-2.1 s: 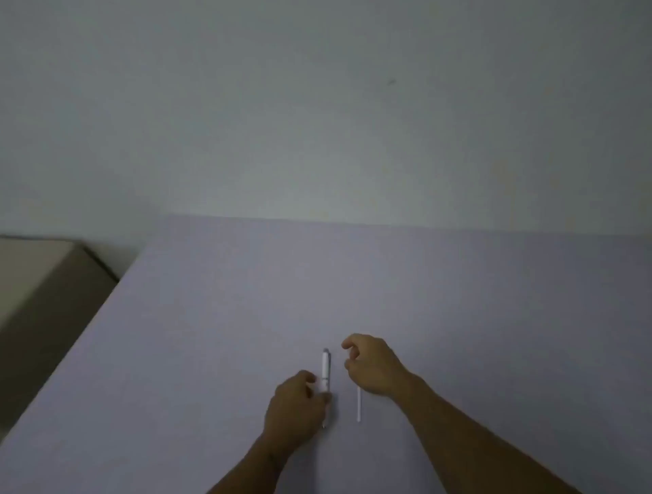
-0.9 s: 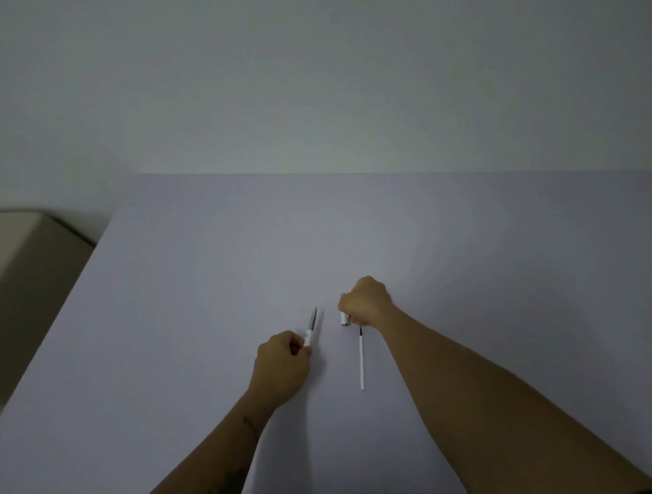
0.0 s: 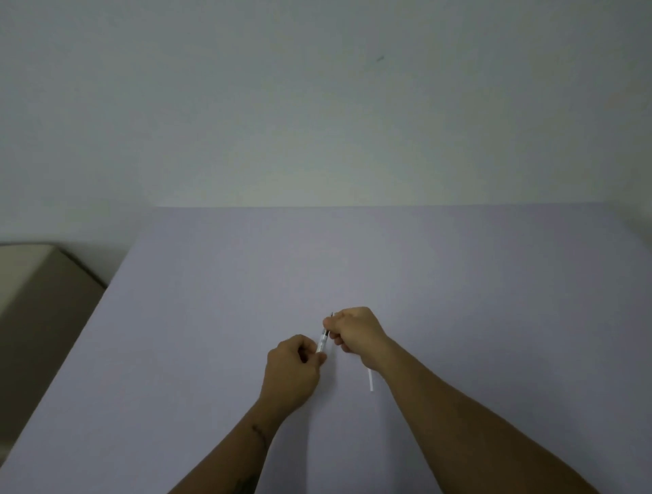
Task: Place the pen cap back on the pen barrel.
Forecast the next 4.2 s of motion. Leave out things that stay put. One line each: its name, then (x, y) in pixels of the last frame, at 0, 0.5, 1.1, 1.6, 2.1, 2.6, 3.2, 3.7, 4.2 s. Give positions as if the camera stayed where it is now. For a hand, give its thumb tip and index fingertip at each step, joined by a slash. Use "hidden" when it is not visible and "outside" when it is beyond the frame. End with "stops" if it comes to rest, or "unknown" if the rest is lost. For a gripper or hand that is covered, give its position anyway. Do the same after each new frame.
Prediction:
white pen barrel: (319, 351) (295, 351) (302, 351) (303, 346) (303, 346) (299, 349) stops
silver pen tip section: (328, 326) (308, 323) (318, 324) (315, 320) (317, 322) (313, 324) (314, 328) (310, 330) (315, 328)
left hand: (320, 354)/(318, 360) (292, 352)/(294, 360) (300, 353)/(302, 360) (302, 346)/(305, 352) (300, 345)/(303, 352) (297, 349)/(299, 357) (297, 354)/(298, 361) (293, 356)/(295, 363) (298, 354)/(300, 360)
right hand: (326, 325)/(325, 332) (304, 325)/(303, 334) (316, 325)/(302, 325) (310, 320)/(307, 326) (312, 320)/(308, 327) (310, 323)/(305, 330) (315, 328)/(304, 331) (314, 331)/(300, 331) (315, 330)/(306, 327)

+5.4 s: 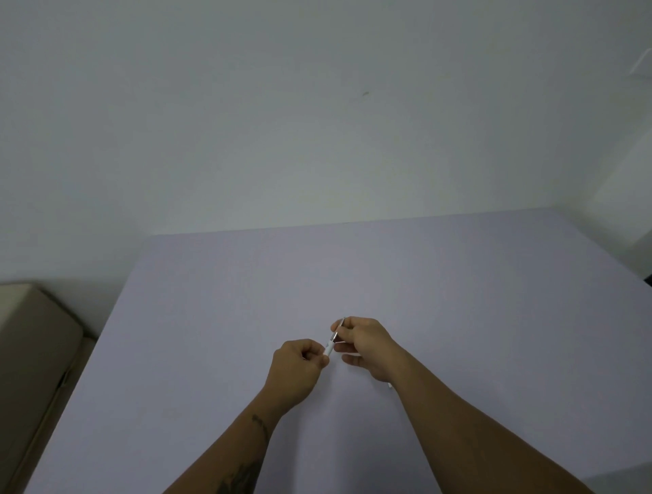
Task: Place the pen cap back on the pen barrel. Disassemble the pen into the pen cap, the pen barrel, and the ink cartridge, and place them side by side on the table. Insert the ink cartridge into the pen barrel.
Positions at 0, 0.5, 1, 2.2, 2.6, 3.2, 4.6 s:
white pen barrel: (326, 353) (330, 345) (336, 352) (361, 358) (359, 367) (347, 371) (348, 380)
silver pen tip section: (338, 329) (346, 315) (371, 333) (369, 338) stops
white ink cartridge: (390, 385) (390, 385) (390, 385) (390, 385) (390, 385) (378, 357) (386, 361)
clear ink cartridge with black ink: hidden (338, 329) (341, 336) (397, 313) (394, 337) stops
left hand: (324, 354)/(327, 359) (326, 347)/(330, 351) (332, 354)/(336, 359) (359, 362)/(360, 367) (358, 371)/(360, 375) (344, 376)/(346, 383) (344, 385)/(345, 390)
right hand: (342, 330)/(329, 332) (348, 314)/(339, 315) (373, 327)/(379, 337) (396, 317)/(393, 322) (397, 345)/(402, 347) (385, 365)/(388, 362) (390, 369)/(397, 372)

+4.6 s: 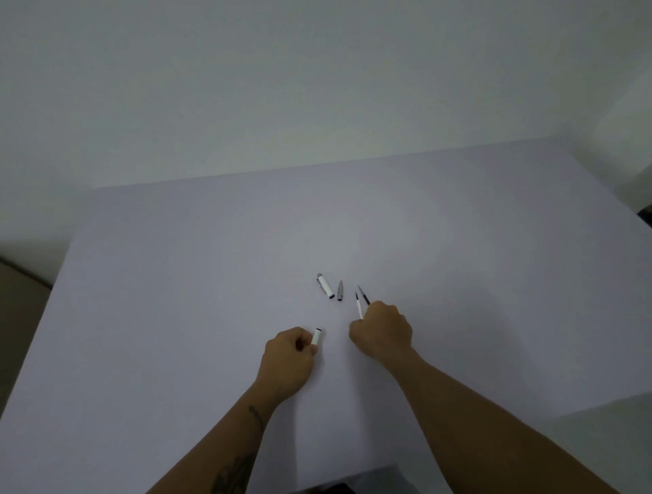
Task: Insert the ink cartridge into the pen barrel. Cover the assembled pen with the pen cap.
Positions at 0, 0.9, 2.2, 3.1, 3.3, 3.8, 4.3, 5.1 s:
white pen barrel: (316, 339) (314, 334) (304, 329) (301, 332) (301, 334) (292, 336) (291, 327) (297, 328)
silver pen tip section: (339, 290) hidden (328, 296) (318, 285) (319, 285) (304, 314) stops
white ink cartridge: (361, 314) (325, 310) (309, 314) (307, 314) (309, 313) hidden hidden hidden
left hand: (311, 344)/(312, 350) (310, 339)/(312, 345) (301, 335)/(302, 339) (298, 337)/(298, 341) (299, 338)/(300, 343) (286, 341)/(292, 343) (281, 329)/(292, 322) (290, 332)/(301, 331)
right hand: (362, 325)/(368, 327) (326, 303)/(329, 311) (337, 281)/(347, 283) (329, 273)/(320, 281) (330, 272)/(321, 280) (310, 306)/(308, 312) (317, 305)/(311, 308) (313, 303)/(302, 296)

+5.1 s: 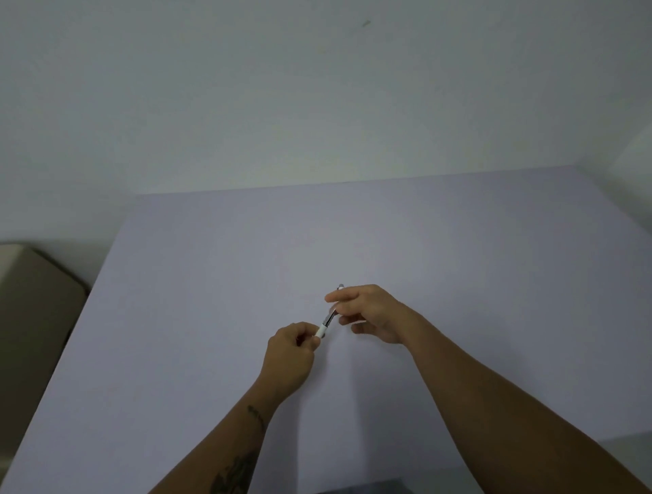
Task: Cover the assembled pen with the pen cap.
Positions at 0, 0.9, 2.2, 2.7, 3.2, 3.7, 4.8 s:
white pen barrel: (320, 333) (316, 328) (321, 319) (316, 321) (318, 322) (317, 320) (313, 323)
silver pen tip section: (330, 317) (324, 311) (329, 296) (328, 302) (329, 302) (327, 300) (324, 303)
left hand: (313, 336)/(323, 336) (316, 330)/(318, 334) (321, 320)/(327, 323) (318, 324)/(316, 325) (321, 324)/(319, 328) (319, 324)/(317, 327) (315, 326)/(314, 330)
right hand: (336, 309)/(326, 302) (320, 305)/(331, 311) (326, 294)/(317, 297) (317, 295)/(324, 307) (319, 297)/(334, 307) (327, 304)/(316, 305) (317, 305)/(311, 306)

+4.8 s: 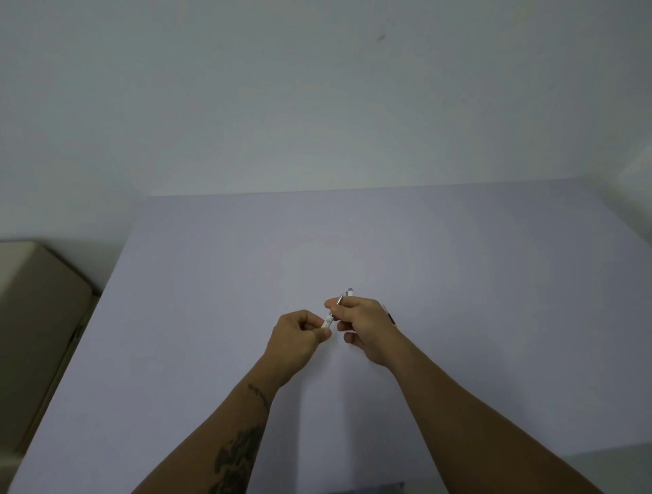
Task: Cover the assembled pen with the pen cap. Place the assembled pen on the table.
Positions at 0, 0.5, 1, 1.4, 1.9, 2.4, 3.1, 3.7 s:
white pen barrel: (326, 325) (324, 323) (314, 318) (309, 328) (306, 328) (307, 334) (338, 340) (345, 357)
white pen cap with clip: (349, 292) (349, 292) (349, 292) (351, 285) (335, 261) (326, 296) (344, 291) (333, 306)
silver pen tip section: (337, 306) (338, 303) (324, 301) (315, 308) (314, 305) hidden hidden hidden
left hand: (327, 328)/(327, 331) (326, 326)/(324, 327) (314, 318)/(315, 322) (306, 332)/(312, 332) (306, 331)/(313, 326) (308, 339)/(313, 332) (314, 334)/(308, 321) (308, 359)/(283, 317)
right hand: (331, 307)/(325, 308) (329, 306)/(347, 315) (341, 286)/(349, 285) (347, 302)/(358, 292) (328, 284)/(329, 280) (324, 312)/(317, 310) (343, 308)/(341, 304) (339, 329)/(344, 315)

